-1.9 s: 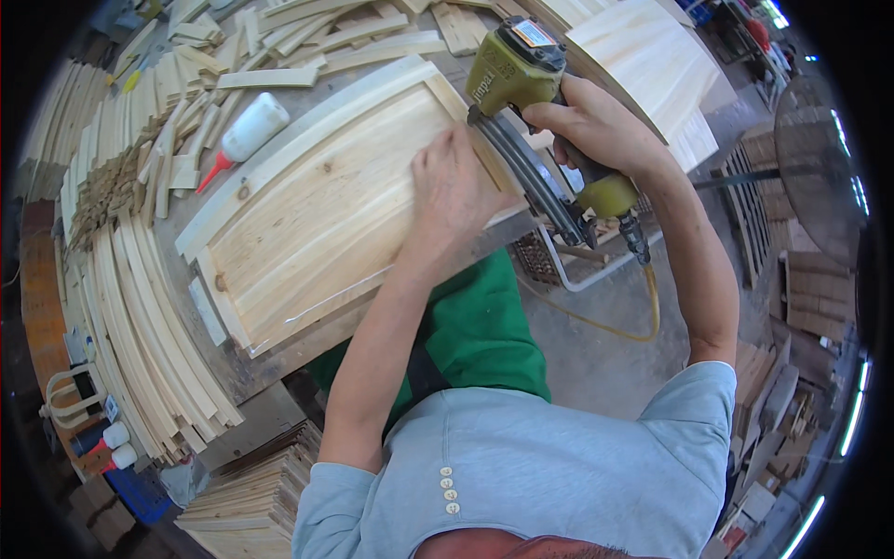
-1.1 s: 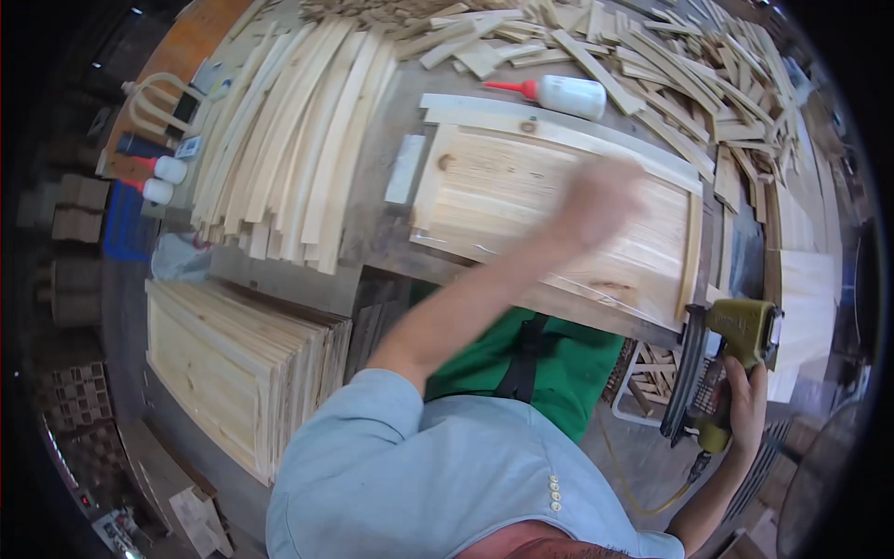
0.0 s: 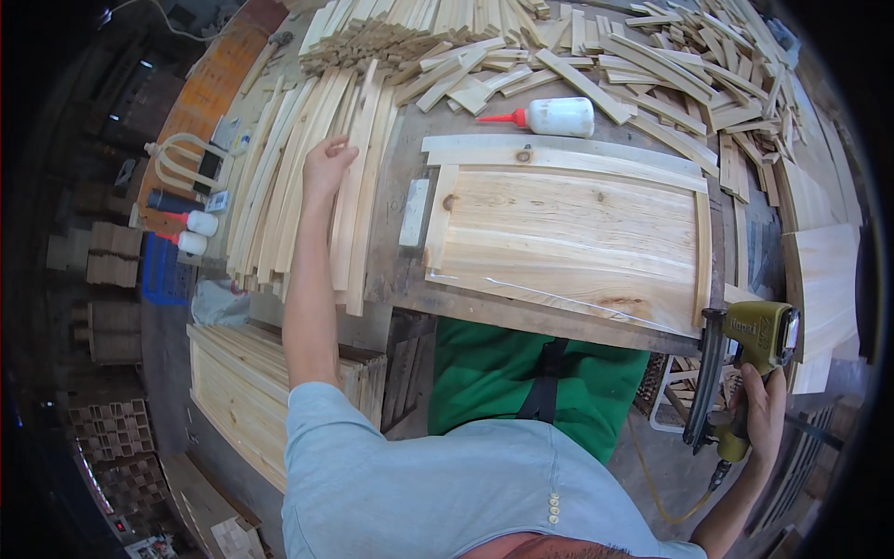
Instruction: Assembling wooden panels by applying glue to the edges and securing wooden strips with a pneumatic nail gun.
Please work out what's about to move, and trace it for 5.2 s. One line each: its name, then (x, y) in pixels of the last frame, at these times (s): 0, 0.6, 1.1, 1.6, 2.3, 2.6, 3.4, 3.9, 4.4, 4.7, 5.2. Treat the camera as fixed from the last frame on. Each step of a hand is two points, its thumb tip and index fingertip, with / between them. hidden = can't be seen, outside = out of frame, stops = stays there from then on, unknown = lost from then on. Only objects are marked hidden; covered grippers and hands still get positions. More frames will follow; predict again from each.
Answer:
green pneumatic nail gun: (747, 356) (749, 353) (757, 340) (759, 338) (757, 340) (757, 340) (760, 343) (745, 376) (746, 372) (769, 347) (764, 325)
long wooden strip with brown knot: (352, 175) (521, 179) (541, 224) (547, 244) (564, 312) (565, 310) (573, 304) (568, 307) (569, 303) (568, 304) (546, 303)
left hand: (353, 150)/(342, 139) (490, 194)/(502, 190) (521, 229)/(538, 218) (543, 272)/(557, 243) (575, 326)/(600, 310) (577, 325)/(604, 308) (590, 322)/(613, 305) (588, 320)/(613, 305) (586, 319)/(614, 302) (568, 323)/(593, 286) (559, 326)/(571, 271)
right hand: (750, 364)/(750, 366) (745, 357)/(743, 362) (752, 339)/(751, 335) (755, 339)/(752, 340) (752, 338)/(751, 343) (752, 338)/(751, 340) (755, 341)/(751, 342) (739, 387)/(739, 391) (740, 381)/(742, 388) (768, 340)/(762, 348) (772, 318)/(763, 330)

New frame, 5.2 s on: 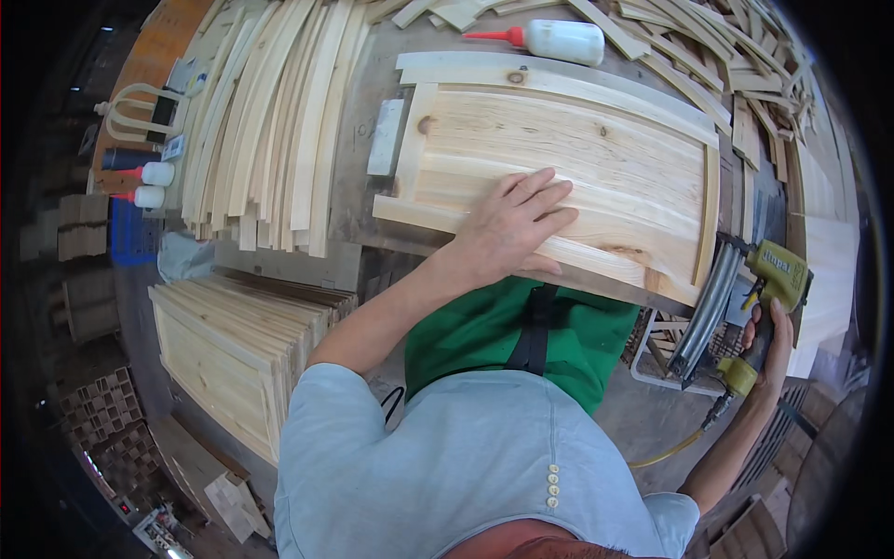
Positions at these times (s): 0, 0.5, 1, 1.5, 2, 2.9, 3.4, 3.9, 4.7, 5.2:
green pneumatic nail gun: (765, 300) (766, 299) (770, 301) (766, 299) (626, 124) (469, 69) (453, 146) (450, 194) (620, 267) (684, 300)
left hand: (554, 272)/(571, 210) (513, 259)/(535, 186) (369, 234)/(393, 153) (393, 219)/(405, 153) (404, 225)/(419, 157) (400, 229)/(423, 168) (403, 223)/(405, 145) (404, 216)/(407, 149) (393, 220)/(403, 146) (389, 223)/(395, 142)
right hand: (776, 296)/(764, 305) (777, 292)/(766, 304) (772, 292)/(762, 303) (777, 291)/(768, 304) (622, 132)/(633, 140) (432, 60)/(461, 63) (443, 162)/(464, 153) (440, 218)/(469, 196) (604, 295)/(626, 283) (666, 325)/(679, 319)

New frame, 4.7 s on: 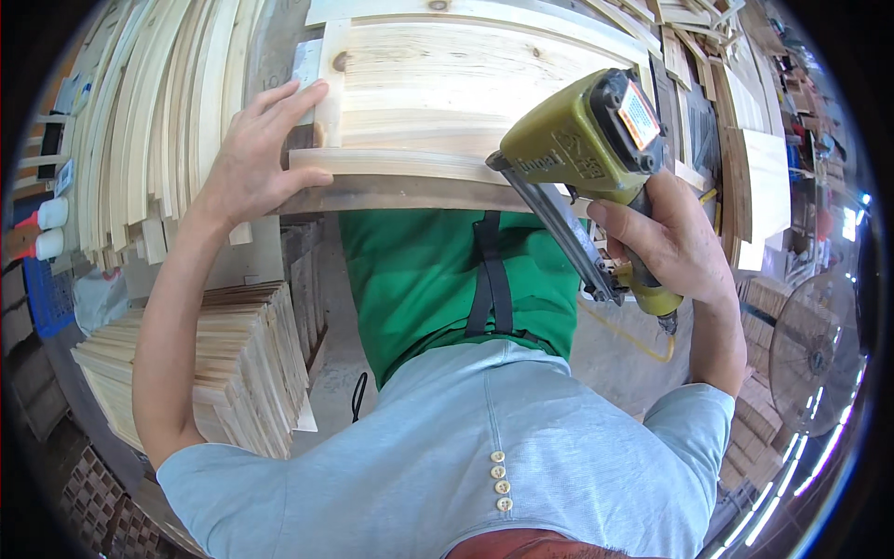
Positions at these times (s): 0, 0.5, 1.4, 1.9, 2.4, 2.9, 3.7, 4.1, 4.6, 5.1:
green pneumatic nail gun: (603, 179) (663, 205) (728, 186) (725, 191) (740, 180) (688, 128) (691, 166) (686, 168) (694, 135) (699, 148)
knotty wooden panel with edge strips: (482, 91) (482, 91) (543, 114) (564, 117) (588, 96) (546, 103) (496, 170) (494, 148) (497, 98) (495, 100)
long wooden strip with brown knot: (468, 168) (468, 168) (491, 166) (505, 158) (538, 120) (498, 177) (515, 264) (502, 249) (479, 187) (472, 162)
left hand: (321, 177)/(325, 88) (318, 181)/(314, 86) (419, 186)/(447, 143) (428, 166)/(455, 127) (438, 126)/(471, 86) (440, 184)/(452, 150) (422, 231)/(429, 183) (417, 221)/(425, 177) (432, 192)/(437, 155) (530, 215)/(524, 191)
right hand: (598, 207)/(607, 195) (655, 230)/(658, 225) (730, 167)/(731, 164) (731, 165)/(727, 167) (744, 174)/(736, 162) (681, 147)/(698, 138) (681, 172)/(707, 157) (676, 175)/(700, 153) (687, 155)/(706, 142) (646, 159)/(661, 136)

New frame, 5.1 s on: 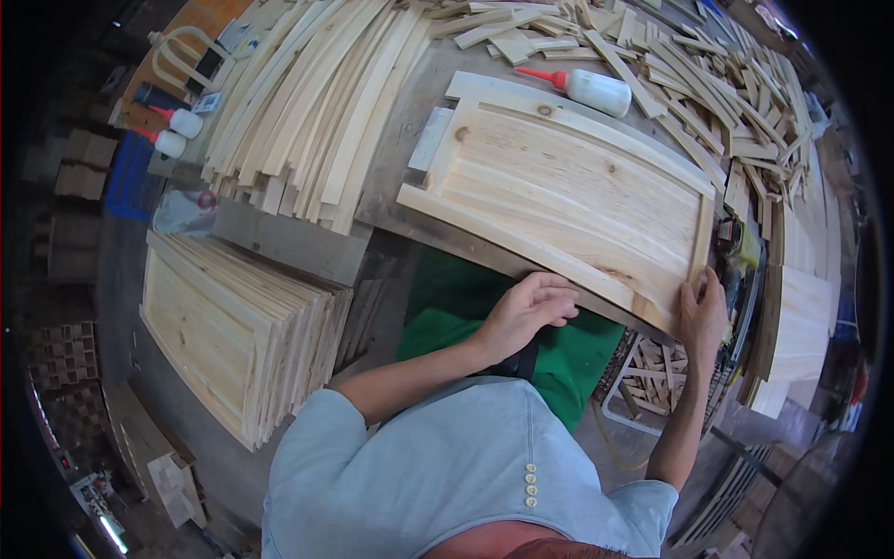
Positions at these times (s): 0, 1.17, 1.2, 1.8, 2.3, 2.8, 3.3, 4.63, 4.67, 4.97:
knotty wooden panel with edge strips: (573, 203) (186, 347) (185, 353) (202, 305) stops
long wooden strip with brown knot: (545, 254) (185, 399) (189, 403) hidden hidden hidden hidden hidden hidden hidden
plain pale wooden panel: (803, 324) (803, 324) (803, 324) (803, 324) (803, 324) (797, 326) (684, 268) (564, 211) (565, 212) (574, 213)
left hand: (566, 300)/(569, 282) (179, 378)/(174, 374) (182, 384)/(176, 385) (194, 378)/(193, 370) (526, 271)/(549, 239) (774, 285)/(772, 257) (558, 124)/(569, 109) (437, 227)/(439, 186) (438, 227)/(440, 186) (551, 157)/(570, 111)
right hand: (688, 284)/(706, 265) (278, 319)/(267, 278) (276, 328)/(259, 289) (275, 351)/(266, 318) (757, 358)/(768, 350) (756, 376)/(761, 377) (726, 363)/(724, 338) (645, 315)/(627, 316) (642, 315)/(623, 316) (634, 309)/(618, 303)

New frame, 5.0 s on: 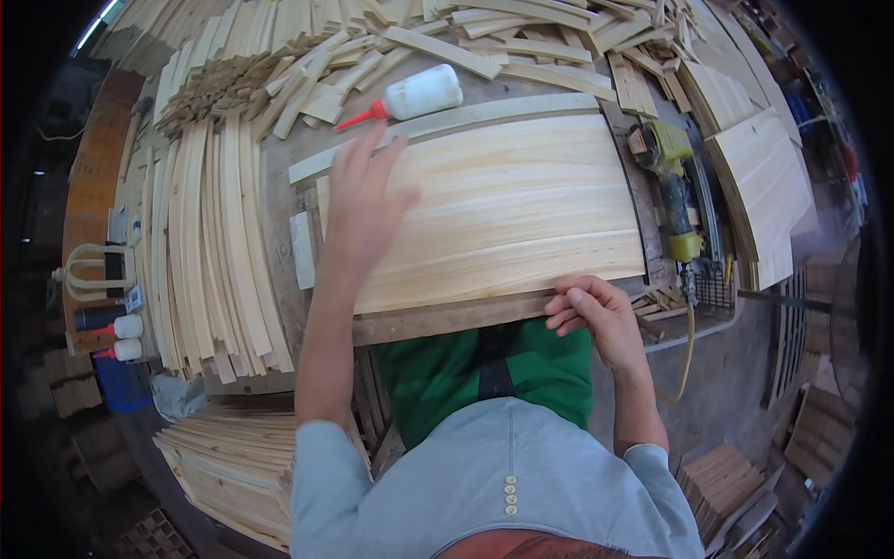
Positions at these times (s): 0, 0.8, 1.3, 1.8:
white glue bottle with red nozzle: (418, 95) (507, 149) (402, 96) (366, 109)
left hand: (410, 198)/(398, 143) (494, 180)/(496, 122) (365, 316)/(343, 287) (369, 317)/(347, 289)
right hand: (575, 289)/(558, 289) (523, 155)/(510, 132) (385, 112)/(396, 83) (339, 129)/(358, 96)

